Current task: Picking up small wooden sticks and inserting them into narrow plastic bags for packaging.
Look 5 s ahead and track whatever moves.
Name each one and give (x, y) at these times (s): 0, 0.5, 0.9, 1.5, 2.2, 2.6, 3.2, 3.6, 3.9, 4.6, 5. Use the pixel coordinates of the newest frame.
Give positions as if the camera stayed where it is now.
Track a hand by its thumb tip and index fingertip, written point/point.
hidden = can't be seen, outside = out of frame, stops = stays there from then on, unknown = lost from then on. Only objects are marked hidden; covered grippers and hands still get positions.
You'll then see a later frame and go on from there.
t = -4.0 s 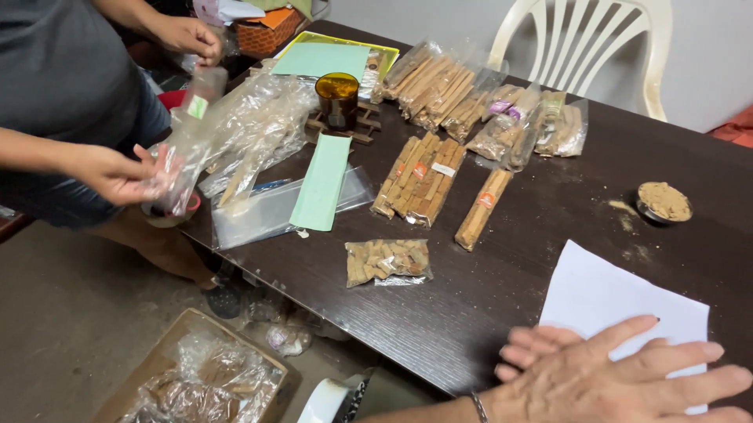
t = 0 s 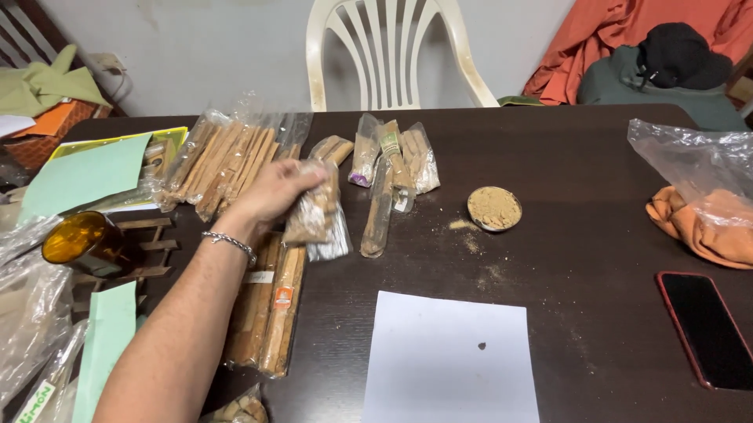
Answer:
small clear bag of wood chunks: (315, 214) (336, 255) stops
full purple-labelled bag of sticks: (365, 153) (362, 149) (348, 124) (475, 278) (549, 300) (574, 309) (643, 394) outside stops
purple-labelled bag with a few sticks and pieces: (332, 152) (332, 152) (332, 152) (332, 152) (339, 143) (410, 260) outside outside outside outside outside
left hand: (333, 183)/(323, 187) (369, 172)/(355, 160) (341, 116)/(336, 123) (451, 170)/(449, 174) (328, 162)/(330, 149) (375, 278)/(395, 253) outside outside outside/(466, 399) outside outside

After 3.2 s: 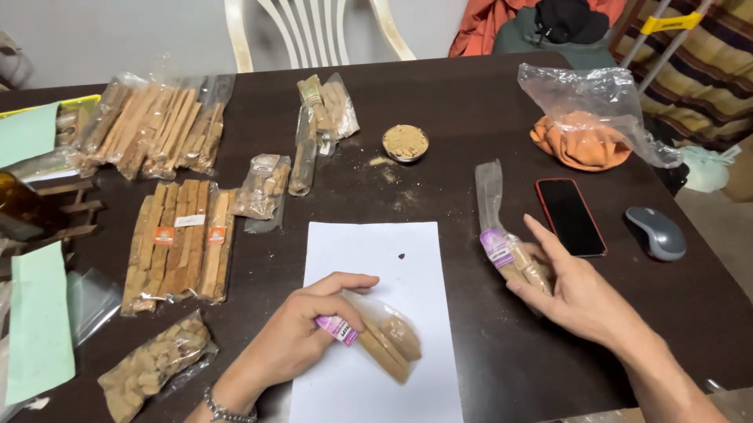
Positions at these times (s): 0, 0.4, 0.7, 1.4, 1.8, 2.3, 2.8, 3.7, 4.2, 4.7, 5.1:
purple-labelled bag with a few sticks and pieces: (374, 335) (404, 334) (427, 309) (388, 313) (387, 343) (371, 329) (327, 328) (332, 245) (334, 211) (309, 218) (288, 241)
left hand: (345, 320)/(362, 338) (387, 317)/(389, 336) (374, 303)/(371, 276) (394, 363)/(407, 309) (396, 389)/(419, 341) (317, 383)/(329, 354) (258, 368)/(261, 371) (314, 207)/(298, 227) (317, 145)/(296, 166) (262, 140)/(252, 169) (249, 178)/(244, 187)
right hand: (512, 286)/(526, 218) (446, 352)/(434, 288) (427, 336)/(435, 293) (420, 363)/(419, 317) (409, 363)/(385, 342) (475, 243)/(474, 243) (426, 272)/(429, 281) (361, 304)/(351, 252) (368, 287)/(359, 284) (367, 293)/(352, 268) (368, 295)/(353, 270)

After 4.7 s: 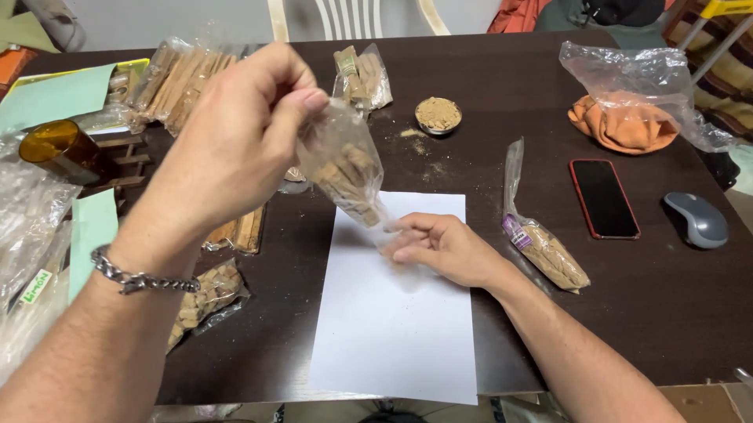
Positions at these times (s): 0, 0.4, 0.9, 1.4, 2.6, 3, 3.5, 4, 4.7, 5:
purple-labelled bag with a few sticks and pieces: (349, 176) (328, 198) (361, 175) (361, 183) (321, 169) (321, 234) (348, 255) (359, 251) (350, 267) (350, 263)
left hand: (315, 92)/(305, 118) (301, 128)/(295, 136) (351, 105)/(339, 52) (355, 91)/(353, 55) (317, 151)/(308, 151) (303, 224)/(300, 226) (325, 239)/(327, 242) (361, 258)/(342, 240) (338, 246)/(325, 228) (344, 251)/(330, 235)
right hand: (397, 258)/(382, 234) (397, 261)/(383, 237) (384, 272)/(380, 195) (369, 264)/(361, 194) (382, 239)/(375, 228) (368, 248)/(365, 226) (370, 266)/(359, 258) (377, 256)/(378, 261) (389, 223)/(386, 231) (371, 257)/(374, 262)

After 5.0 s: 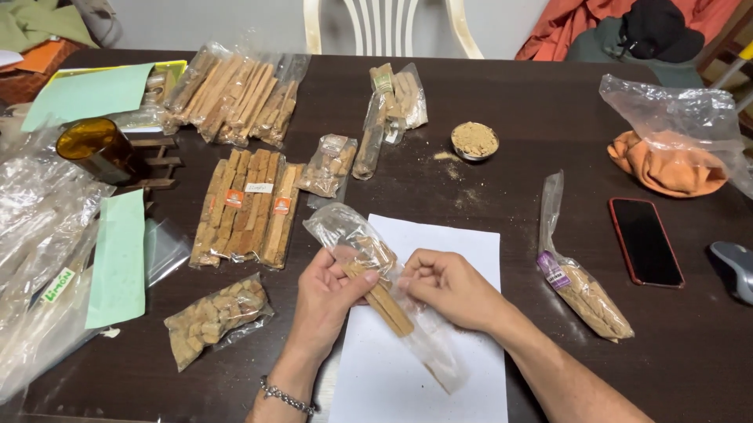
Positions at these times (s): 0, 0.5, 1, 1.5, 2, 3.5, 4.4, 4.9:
purple-labelled bag with a few sticks and pieces: (379, 288) (360, 266) (333, 250) (315, 244) (308, 245) (334, 253) (341, 257) (348, 253)
left hand: (375, 275)/(360, 256) (325, 248)/(320, 248) (296, 249)/(305, 276) (276, 248)/(266, 270) (272, 250)/(262, 261) (317, 255)/(321, 258) (323, 260)/(303, 252) (322, 257)/(324, 259)
right hand: (400, 282)/(403, 288) (437, 240)/(429, 245) (446, 229)/(442, 231) (434, 234)/(428, 241) (424, 248)/(427, 235) (409, 267)/(392, 260) (405, 268)/(405, 250) (411, 260)/(406, 244)

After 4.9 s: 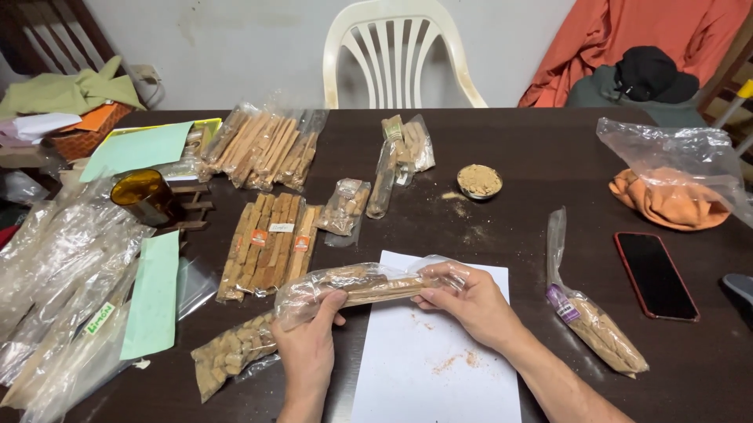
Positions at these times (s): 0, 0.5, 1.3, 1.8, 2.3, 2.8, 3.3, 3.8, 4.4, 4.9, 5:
purple-labelled bag with a few sticks and pieces: (365, 287) (368, 287) (360, 305) (374, 342) (378, 337) (375, 348) (377, 346) (380, 356) (331, 351) (383, 332) (385, 330)
long tan wooden stick: hidden hidden hidden hidden hidden hidden hidden (399, 337) (439, 329) (435, 343) (435, 343)
left hand: (340, 290)/(342, 292) (343, 292)/(344, 297) (326, 318)/(311, 302) (369, 376)/(360, 324) (359, 374)/(366, 355) (355, 378)/(361, 354) (359, 381)/(359, 358) (352, 396)/(350, 372) (298, 409)/(297, 377) (349, 372)/(351, 342) (354, 367)/(353, 338)
right hand: (425, 294)/(419, 278) (429, 288)/(425, 274) (430, 300)/(426, 288) (425, 317)/(418, 308) (425, 324)/(417, 313) (420, 335)/(410, 324) (424, 335)/(415, 326) (434, 332)/(421, 322) (472, 318)/(457, 301) (466, 297)/(462, 281) (465, 297)/(462, 276)

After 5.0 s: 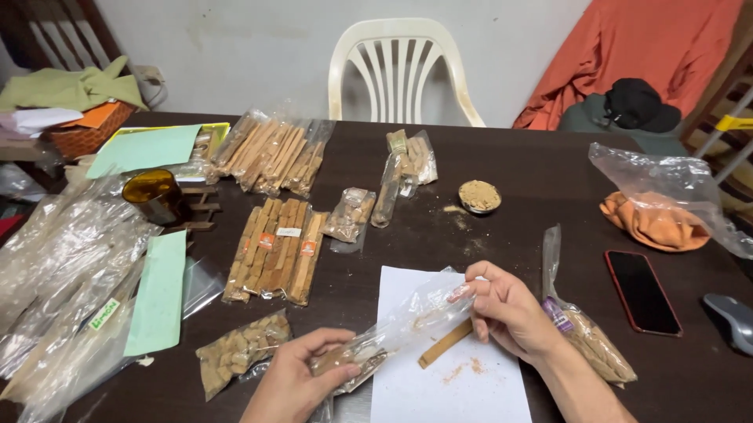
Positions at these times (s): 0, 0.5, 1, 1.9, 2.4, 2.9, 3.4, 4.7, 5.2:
purple-labelled bag with a few sticks and pieces: (391, 334) (395, 335) (386, 342) (399, 338) (398, 350) (408, 353) (411, 347) (350, 347) (380, 357)
left hand: (359, 369)/(358, 341) (362, 367)/(351, 337) (353, 366)/(333, 353) (356, 357)/(350, 339) (383, 356)/(366, 361) (389, 343)/(371, 352) (399, 343)/(380, 346) (330, 355)/(312, 365) (364, 366)/(351, 353)
right hand: (469, 304)/(465, 285) (460, 302)/(458, 322) (457, 314)/(450, 318) (466, 308)/(473, 318) (455, 328)/(452, 323) (462, 324)/(471, 331) (452, 332)/(436, 338) (464, 302)/(453, 284) (448, 325)/(453, 330)

